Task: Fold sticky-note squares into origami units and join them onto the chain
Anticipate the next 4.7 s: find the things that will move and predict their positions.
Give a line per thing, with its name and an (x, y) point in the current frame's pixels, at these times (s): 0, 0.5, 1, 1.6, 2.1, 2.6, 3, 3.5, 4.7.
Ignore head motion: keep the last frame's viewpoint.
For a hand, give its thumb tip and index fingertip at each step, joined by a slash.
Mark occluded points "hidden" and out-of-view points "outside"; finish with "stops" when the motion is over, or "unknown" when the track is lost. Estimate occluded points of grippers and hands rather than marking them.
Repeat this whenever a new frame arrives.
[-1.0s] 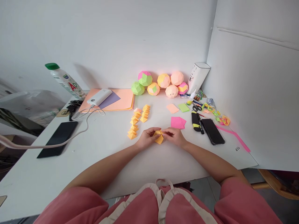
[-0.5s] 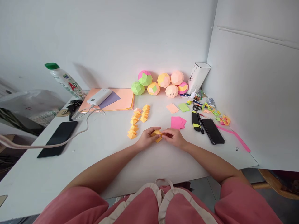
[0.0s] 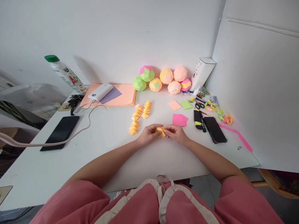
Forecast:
left hand: (161, 132)/(162, 127) (162, 133)/(162, 127) (162, 132)/(161, 130) (161, 129)/(163, 129) (163, 131)/(164, 132) (162, 131)/(164, 132) (162, 132)/(165, 131) (162, 132)/(164, 132) (161, 131)/(161, 133)

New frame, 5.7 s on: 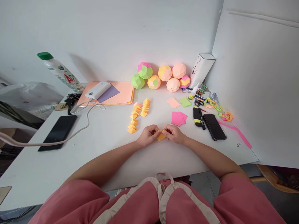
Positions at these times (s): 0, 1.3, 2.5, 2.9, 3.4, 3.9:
orange folded sticky-note origami unit: (161, 136) (162, 128) (162, 125) (163, 128) (163, 129) (163, 131)
left hand: (162, 132)/(158, 135) (160, 127)/(160, 126) (159, 125)/(160, 125) (160, 125)/(158, 130) (161, 128)/(162, 126) (162, 131)/(165, 127)
right hand: (163, 132)/(165, 134) (165, 128)/(163, 129) (166, 127)/(163, 124) (166, 126)/(167, 130) stops

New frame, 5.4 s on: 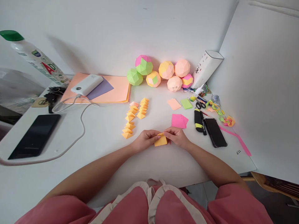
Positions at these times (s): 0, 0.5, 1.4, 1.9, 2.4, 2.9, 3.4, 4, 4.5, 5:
orange folded sticky-note origami unit: (161, 140) (160, 142) (161, 141) (163, 136) (162, 132) (164, 136) (162, 134) (165, 136) (158, 133) (161, 142)
left hand: (161, 137)/(166, 136) (161, 135)/(162, 139) (161, 134)/(158, 138) (161, 134)/(159, 134) (157, 131)/(155, 131) (159, 134)/(158, 129) (159, 133)/(159, 136) (155, 138)/(167, 135) (157, 134)/(155, 140) (160, 143)/(161, 143)
right hand: (164, 134)/(163, 136) (163, 135)/(163, 137) (162, 138)/(163, 138) (164, 134)/(164, 134) (164, 133)/(165, 132) (165, 133)/(165, 132) (164, 134)/(166, 134) (167, 131)/(166, 138) (170, 131)/(166, 133) (167, 140)/(165, 136)

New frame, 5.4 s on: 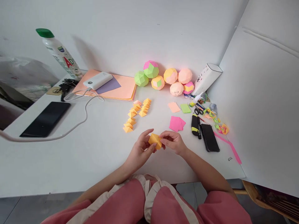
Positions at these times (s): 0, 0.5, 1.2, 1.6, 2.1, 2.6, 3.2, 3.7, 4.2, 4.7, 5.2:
left hand: (155, 143)/(153, 131) (156, 144)/(157, 135) (156, 145)/(159, 139) (157, 145)/(161, 140) (157, 145)/(158, 140) (157, 144)/(156, 143) (156, 144)/(159, 146) (155, 145)/(159, 145) (156, 147)/(160, 147) stops
right hand: (162, 141)/(160, 139) (162, 141)/(160, 137) (161, 143)/(159, 140) (161, 143)/(159, 141) (160, 143)/(157, 141) (158, 147)/(156, 142) (160, 143)/(158, 139) (159, 144)/(157, 144) (160, 145)/(162, 145) stops

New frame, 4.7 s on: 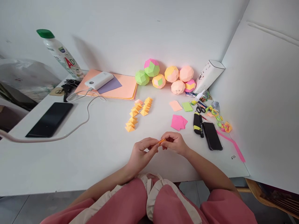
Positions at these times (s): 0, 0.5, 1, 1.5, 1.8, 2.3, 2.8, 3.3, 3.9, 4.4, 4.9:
left hand: (159, 145)/(162, 147) (159, 145)/(162, 147) (159, 145)/(162, 147) (159, 145)/(161, 147) (157, 145)/(160, 148) (157, 145)/(160, 148) (158, 144)/(160, 147) (157, 146)/(160, 148) (156, 143)/(158, 146) (156, 144)/(156, 148) (156, 143)/(156, 144)

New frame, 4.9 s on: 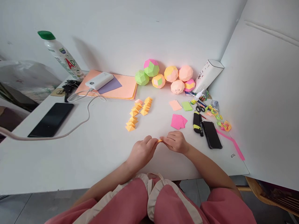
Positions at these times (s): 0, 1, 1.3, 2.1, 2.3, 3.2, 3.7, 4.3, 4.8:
orange folded sticky-note origami unit: (160, 141) (153, 136) (153, 139) (153, 136) (153, 137) (154, 140) stops
left hand: (156, 142)/(156, 143) (153, 137)/(152, 139) (153, 140)/(151, 142) (152, 136)/(149, 130) (152, 137)/(150, 136) (154, 138)/(153, 140) (156, 135)/(152, 140) (158, 142)/(154, 143) (158, 143)/(158, 144)
right hand: (162, 141)/(160, 140) (159, 140)/(156, 136) (158, 146)/(157, 140) (159, 143)/(157, 138) (159, 143)/(157, 139) (160, 143)/(158, 141) (160, 145)/(155, 142) (159, 146)/(152, 146) (156, 143)/(157, 144)

